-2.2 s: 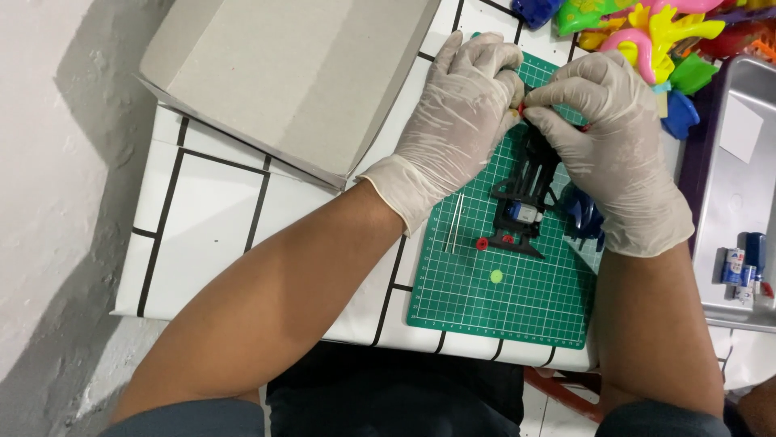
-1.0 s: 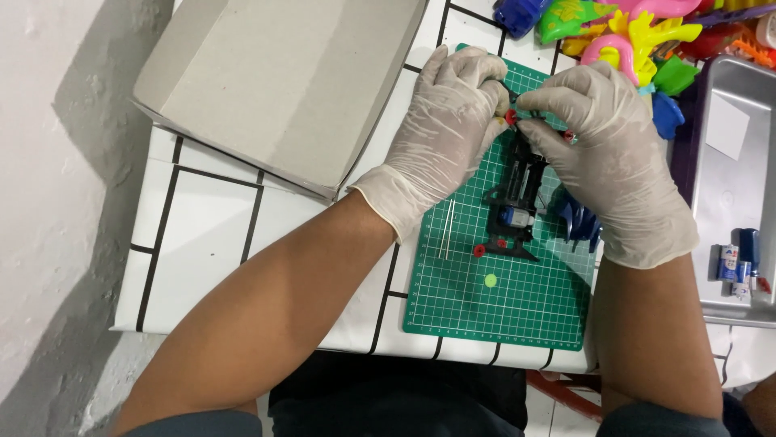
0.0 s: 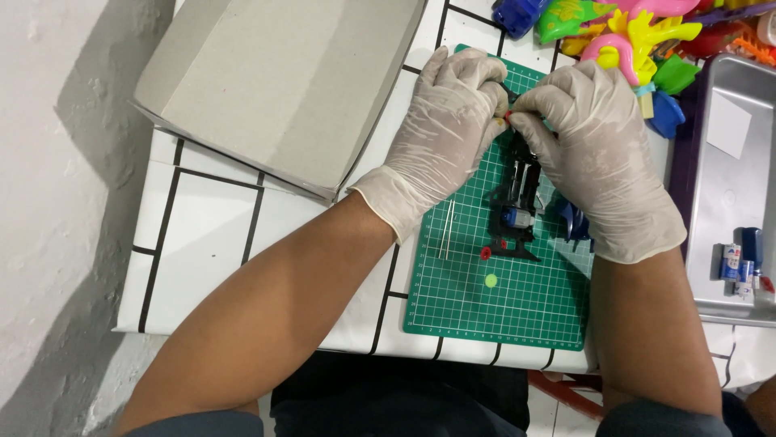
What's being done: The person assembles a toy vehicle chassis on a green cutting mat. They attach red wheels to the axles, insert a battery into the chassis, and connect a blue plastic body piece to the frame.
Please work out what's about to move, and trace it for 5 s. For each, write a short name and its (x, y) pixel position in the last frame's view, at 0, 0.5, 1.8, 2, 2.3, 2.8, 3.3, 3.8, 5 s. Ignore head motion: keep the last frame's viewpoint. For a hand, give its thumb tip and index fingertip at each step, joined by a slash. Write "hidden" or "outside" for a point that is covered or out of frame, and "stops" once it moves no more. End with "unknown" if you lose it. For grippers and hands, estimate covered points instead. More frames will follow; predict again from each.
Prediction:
black toy car chassis: (520, 192) (520, 192) (521, 183) (521, 183) (521, 183) (521, 186) (525, 181) (527, 174) (531, 153)
small red roller wheel: (503, 244) (503, 244) (503, 244) (503, 244) (503, 244) (503, 244) (507, 244) (508, 260) (540, 242)
left hand: (501, 124)/(500, 112) (497, 122)/(500, 110) (495, 123)/(489, 110) (496, 122)/(490, 111) (494, 125)/(491, 112) (482, 117)/(496, 102) (477, 113)/(500, 95) (477, 111)/(499, 94) (525, 222)/(533, 204)
right hand: (514, 110)/(527, 103) (523, 113)/(529, 102) (513, 231)/(514, 222) (525, 261)/(529, 261) (523, 261)/(516, 251) (527, 271)/(521, 251) (539, 269)/(521, 247) (524, 266)/(522, 246) (544, 246)/(552, 237)

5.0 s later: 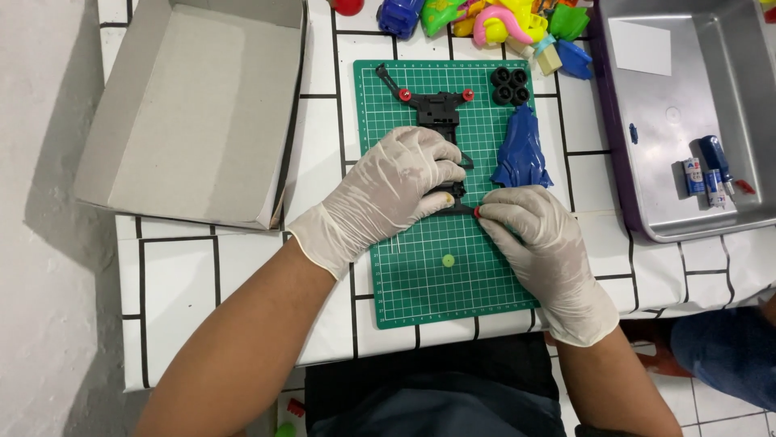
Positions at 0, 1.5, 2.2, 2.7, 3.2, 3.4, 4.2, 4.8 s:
black toy car chassis: (440, 136) (444, 122) (444, 122) (444, 122) (444, 122) (444, 122) (445, 111) (442, 123)
tiny metal screw: hidden hidden hidden hidden (491, 187) (492, 195) (503, 202) (490, 208)
left hand: (453, 199)/(454, 180) (404, 104)/(401, 65) (414, 113)/(417, 86) (507, 200)/(500, 183) (495, 188)/(500, 174) (504, 190)/(502, 178) (512, 213)/(510, 174) (470, 209)/(466, 195)
right hand: (479, 215)/(481, 205) (401, 213)/(403, 204) (409, 210)/(411, 201) (491, 187)/(488, 183) (494, 189)/(493, 182) (489, 192)/(488, 187) (500, 205)/(506, 198) (494, 205)/(501, 203)

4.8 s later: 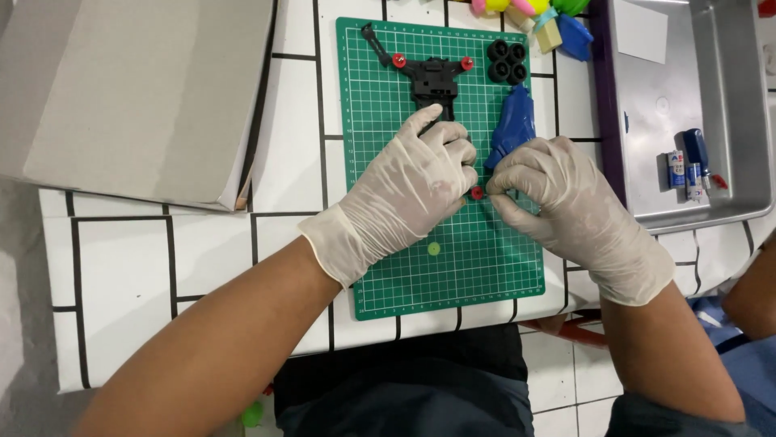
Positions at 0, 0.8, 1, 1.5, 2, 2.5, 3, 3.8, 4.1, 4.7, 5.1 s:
black toy car chassis: (435, 100) (438, 105) (439, 106) (439, 107) (439, 108) (439, 107) (440, 106) (439, 118) (447, 135) stops
left hand: (462, 195)/(458, 180) (454, 174)/(449, 190) (449, 175)/(448, 184) (451, 175)/(450, 186) (447, 174)/(449, 185) (451, 173)/(450, 182) (453, 171)/(450, 182) (474, 207)/(481, 180) (460, 134)/(454, 111) (391, 83)/(400, 46) (385, 81)/(386, 49)
right hand: (489, 193)/(497, 191) (488, 190)/(489, 187) (483, 190)/(487, 184) (484, 193)/(490, 192) (482, 188)/(495, 182) (490, 195)/(487, 185) (481, 190)/(492, 185) (515, 110)/(512, 71) (504, 69)/(496, 35) (508, 69)/(508, 15) (555, 56)/(567, 7)

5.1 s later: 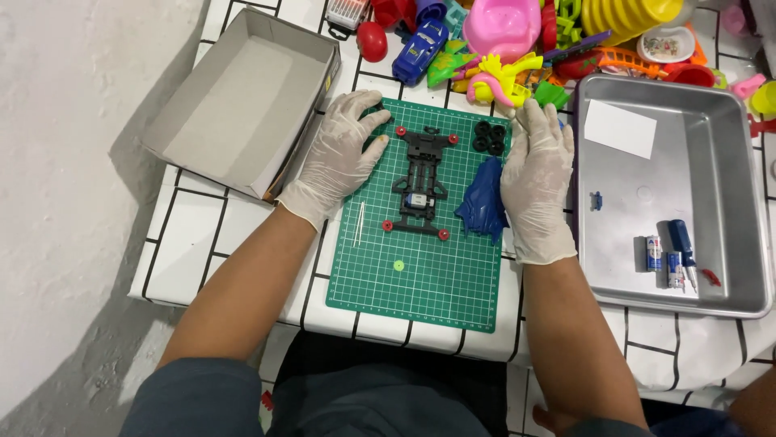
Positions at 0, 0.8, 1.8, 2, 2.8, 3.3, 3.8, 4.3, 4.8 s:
black toy tire: (496, 148) (496, 148) (496, 148) (496, 148) (497, 127) (406, 153) (374, 115) (373, 116) (360, 106)
left hand: (386, 136)/(389, 116) (376, 118)/(380, 93) (378, 120)/(385, 102) (379, 127)/(384, 112) (393, 140)/(392, 119) (403, 158)/(395, 124) (372, 122)/(363, 99) (371, 122)/(364, 100) (360, 115)/(352, 93)
right hand: (523, 136)/(528, 102) (513, 144)/(520, 157) (488, 152)/(499, 127) (491, 148)/(496, 128) (498, 130)/(497, 113) (406, 150)/(407, 140) (362, 214)/(357, 215) (361, 213)/(357, 214) (352, 198)/(361, 214)

